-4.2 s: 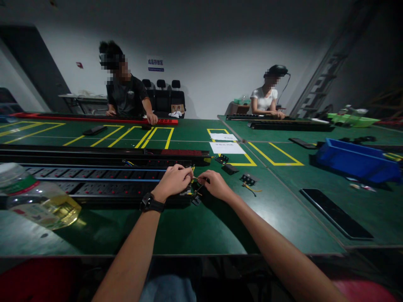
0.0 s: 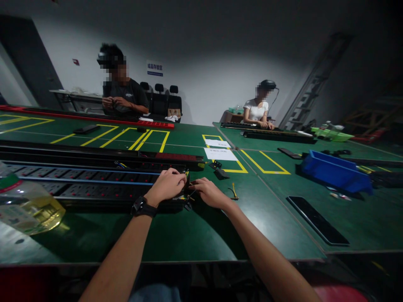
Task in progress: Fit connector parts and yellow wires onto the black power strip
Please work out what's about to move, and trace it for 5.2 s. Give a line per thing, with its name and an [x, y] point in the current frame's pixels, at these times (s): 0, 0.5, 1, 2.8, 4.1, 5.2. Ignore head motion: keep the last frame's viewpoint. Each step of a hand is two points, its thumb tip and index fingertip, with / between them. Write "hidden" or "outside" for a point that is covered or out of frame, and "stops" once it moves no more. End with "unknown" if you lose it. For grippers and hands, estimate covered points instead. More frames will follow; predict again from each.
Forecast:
left hand: [182, 181]/[184, 186] [182, 180]/[183, 184] [182, 180]/[183, 185] [183, 273]/[190, 268] [175, 234]/[179, 222] [175, 234]/[179, 222]
right hand: [201, 191]/[187, 190] [202, 190]/[189, 191] [205, 186]/[199, 185] [203, 184]/[197, 184] [220, 210]/[218, 207] [223, 210]/[220, 210]

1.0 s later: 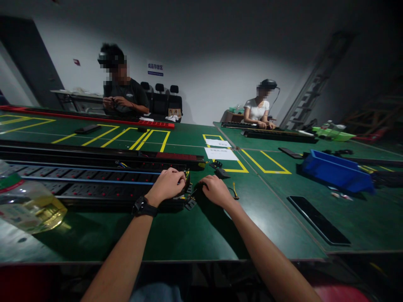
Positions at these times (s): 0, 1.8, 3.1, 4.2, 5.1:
left hand: [182, 180]/[184, 184] [183, 272]/[191, 267] [176, 234]/[179, 222] stops
right hand: [205, 186]/[199, 184] [203, 184]/[197, 184] [220, 210]/[218, 207] [224, 209]/[220, 210] unknown

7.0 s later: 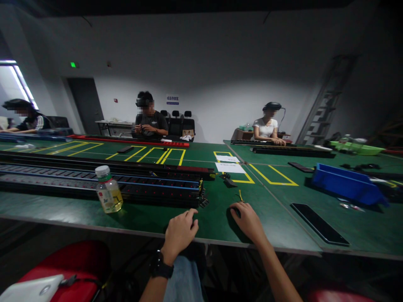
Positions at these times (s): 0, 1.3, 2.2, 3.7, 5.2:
right hand: [232, 209]/[230, 210] [233, 209]/[231, 210] [219, 211]/[220, 215] [218, 215]/[216, 214] [218, 214]/[216, 217]

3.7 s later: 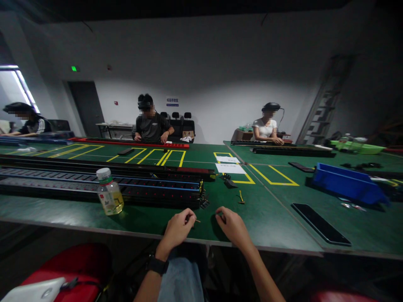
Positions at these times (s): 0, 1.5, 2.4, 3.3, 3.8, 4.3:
short yellow wire: [197, 221] [196, 216] [195, 215] [196, 217] [195, 214] [202, 178]
left hand: [194, 216]/[195, 221] [194, 219]/[194, 219] [193, 217]/[194, 217] [193, 219]/[194, 218] [194, 217]/[195, 217] [200, 177]/[200, 176]

